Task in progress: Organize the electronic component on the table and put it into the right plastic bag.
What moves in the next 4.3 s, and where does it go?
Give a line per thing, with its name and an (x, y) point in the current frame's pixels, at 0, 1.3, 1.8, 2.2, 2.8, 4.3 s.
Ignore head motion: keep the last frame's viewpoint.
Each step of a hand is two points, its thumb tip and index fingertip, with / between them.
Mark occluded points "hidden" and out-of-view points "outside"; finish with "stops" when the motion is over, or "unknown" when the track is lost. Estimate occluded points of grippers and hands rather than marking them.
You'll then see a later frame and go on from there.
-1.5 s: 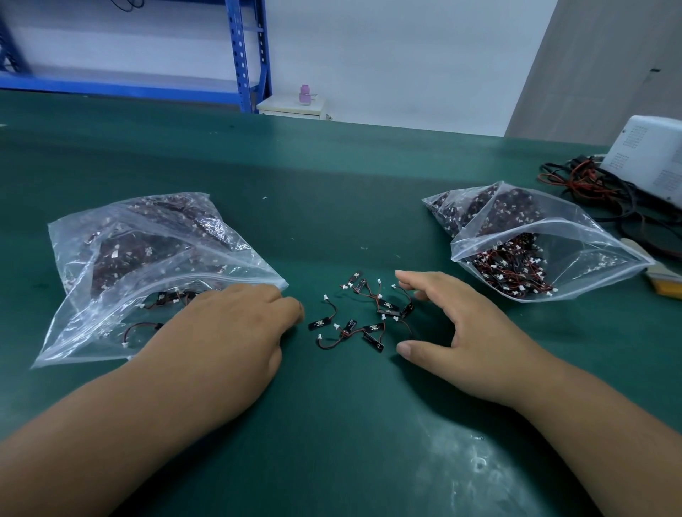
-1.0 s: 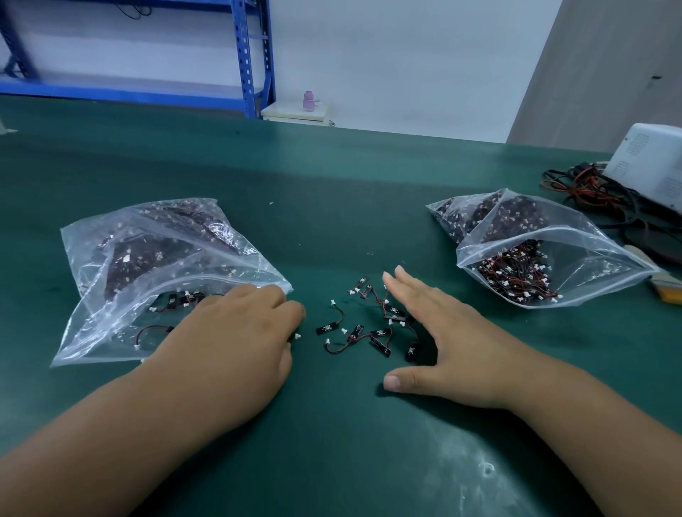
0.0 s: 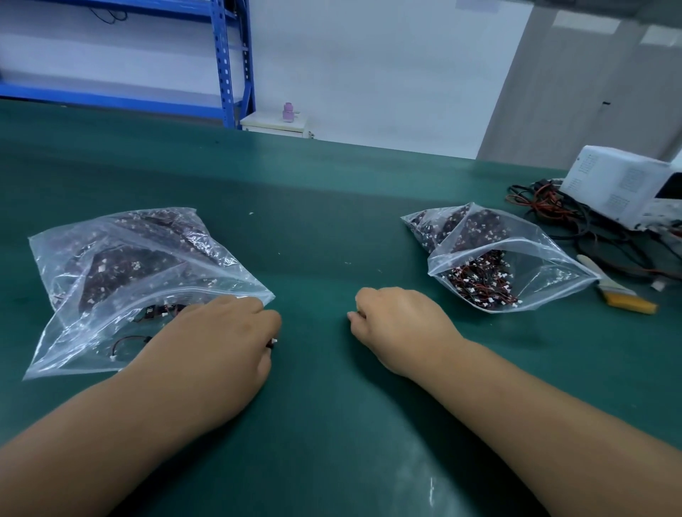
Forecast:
black component with wire and white plug: hidden (301, 359) (300, 350) hidden hidden (344, 307)
left hand: (272, 338)/(272, 338) (303, 329)/(302, 330) (305, 311)/(285, 340) (274, 391)/(279, 340) (314, 367)/(305, 346) (303, 365)/(294, 351)
right hand: (349, 310)/(379, 319) (334, 368)/(334, 318) (287, 352)/(294, 355) (308, 355)/(311, 353) (328, 330)/(320, 327) (359, 306)/(343, 291)

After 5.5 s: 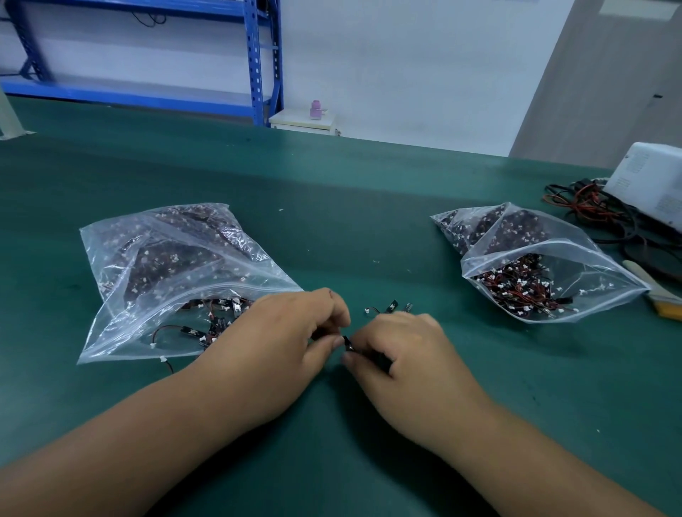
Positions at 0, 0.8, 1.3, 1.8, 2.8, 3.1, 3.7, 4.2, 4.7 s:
black component with wire and white plug: (347, 342) (412, 308) (412, 308) hidden hidden hidden hidden hidden hidden
black component with wire and white plug: hidden hidden (344, 340) (400, 290) (375, 304) stops
black component with wire and white plug: hidden hidden hidden hidden (304, 350) (341, 343) (362, 296) (350, 293) (350, 293)
left hand: (340, 339)/(348, 327) (316, 343)/(309, 344) (335, 342)/(336, 329) (309, 357)/(301, 338) (293, 336)/(309, 329) (329, 343)/(338, 317) (297, 348)/(283, 338) (337, 356)/(339, 344) (331, 347)/(336, 343)
right hand: (341, 355)/(357, 360) (434, 294)/(429, 307) (344, 354)/(350, 353) (413, 292)/(417, 319) (396, 309)/(396, 322) (340, 346)/(336, 334) (376, 307)/(362, 269) (347, 346)/(350, 350) (359, 345)/(371, 364)

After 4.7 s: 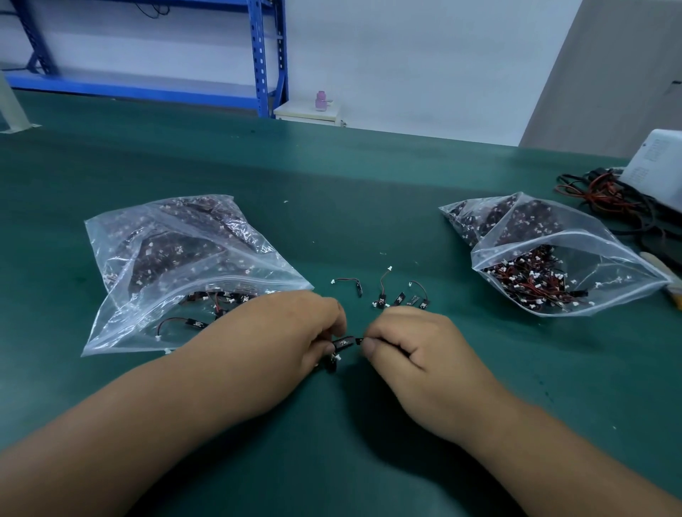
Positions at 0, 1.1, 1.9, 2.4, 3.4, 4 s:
left hand: (338, 340)/(342, 336) (349, 355)/(346, 350) (354, 359)/(353, 356) (347, 349)/(341, 341) (353, 350)/(341, 345) (353, 360)/(354, 335)
right hand: (366, 338)/(378, 357) (445, 308)/(440, 320) (348, 364)/(360, 361) (404, 318)/(421, 335) (416, 315)/(437, 328) (373, 328)/(385, 335)

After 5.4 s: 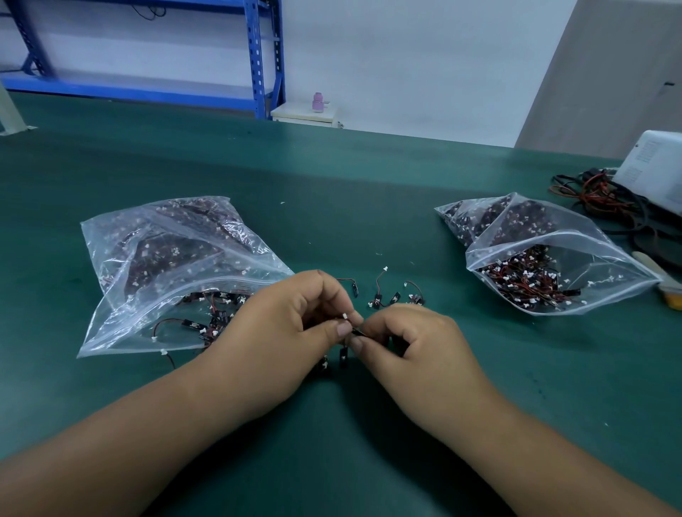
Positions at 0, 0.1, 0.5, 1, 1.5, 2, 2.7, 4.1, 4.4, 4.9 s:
black component with wire and white plug: (355, 332) (355, 332) (369, 322) (390, 297) hidden hidden hidden hidden hidden hidden
left hand: (346, 326)/(355, 317) (343, 325)/(353, 318) (338, 325)/(339, 315) (338, 324)/(343, 311) (341, 319)/(344, 309) (341, 314)/(346, 300) (327, 345)/(324, 341) (371, 371)/(374, 308) (376, 368)/(380, 298) (374, 366)/(373, 303)
right hand: (351, 340)/(367, 351) (353, 340)/(373, 354) (381, 328)/(393, 343) (387, 307)/(407, 325) (387, 314)/(390, 329) (355, 335)/(373, 352) (360, 323)/(371, 330) (393, 316)/(407, 262) (390, 322)/(405, 262) (405, 327)/(397, 279)

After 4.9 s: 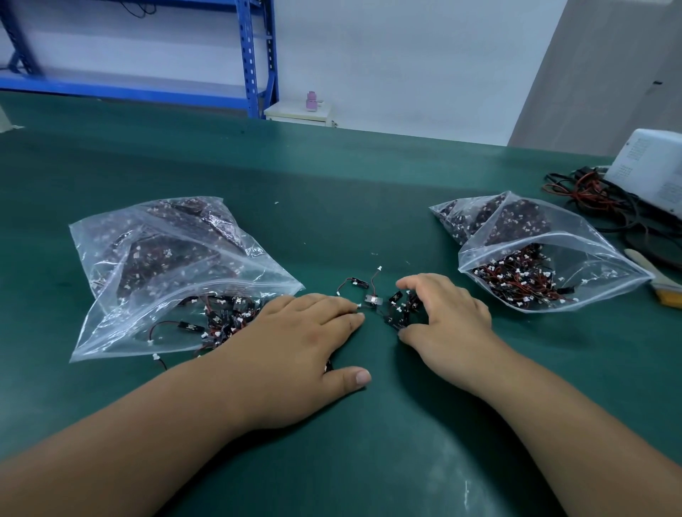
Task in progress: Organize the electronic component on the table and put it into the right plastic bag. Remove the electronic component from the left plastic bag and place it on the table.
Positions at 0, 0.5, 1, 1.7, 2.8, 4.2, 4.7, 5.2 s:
pile of black wired components: (390, 305) (388, 304) (388, 306) (387, 305) (387, 305) (518, 258) hidden hidden
black component with wire and white plug: hidden hidden (328, 364) (331, 350) (332, 350) (329, 352) (331, 353) (347, 341)
left hand: (371, 368)/(369, 303) (365, 369)/(366, 308) (347, 374)/(319, 349) (323, 344)/(315, 346) (326, 340)/(321, 343) (326, 342)/(320, 345) (329, 342)/(319, 347) (336, 332)/(331, 335)
right hand: (401, 327)/(393, 279) (425, 330)/(404, 277) (387, 321)/(402, 275) (421, 313)/(413, 278) (454, 261)/(416, 266) (495, 237)/(518, 250) (461, 343)/(494, 340) (525, 253)/(533, 234)

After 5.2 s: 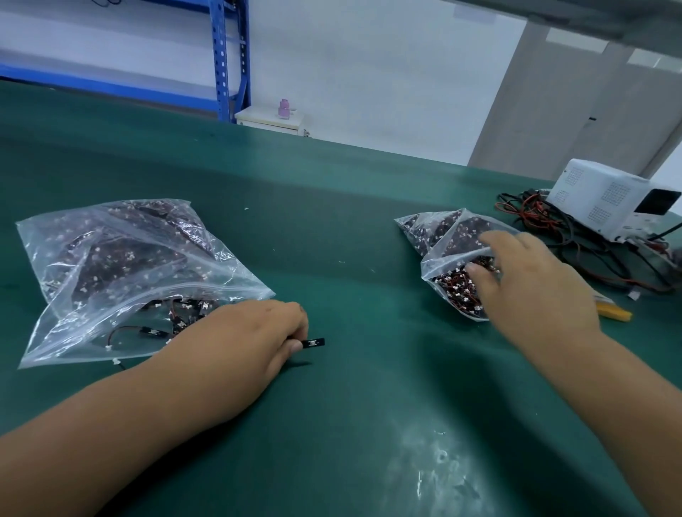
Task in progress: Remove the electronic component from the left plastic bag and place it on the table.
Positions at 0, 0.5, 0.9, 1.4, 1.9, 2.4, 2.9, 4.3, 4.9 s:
black component with wire and white plug: (313, 342) (307, 331) (333, 322) (349, 317) (337, 339) (351, 308) stops
black component with wire and white plug: hidden hidden hidden hidden hidden (328, 336) (377, 304) (360, 316) (369, 311)
left hand: (302, 336)/(298, 339) (303, 333)/(310, 329) (298, 341)/(307, 332) (299, 331)/(298, 343) (297, 318)/(291, 333) (313, 335)/(316, 341) (278, 316)/(263, 315) (302, 351)/(312, 329) (288, 332)/(290, 335)
right hand: (475, 264)/(482, 248) (318, 330)/(331, 344) (349, 318)/(360, 339) (366, 307)/(378, 331) (354, 327)/(366, 349) (329, 345)/(327, 327) (376, 308)/(390, 326) (367, 319)/(359, 308) (385, 302)/(371, 299)

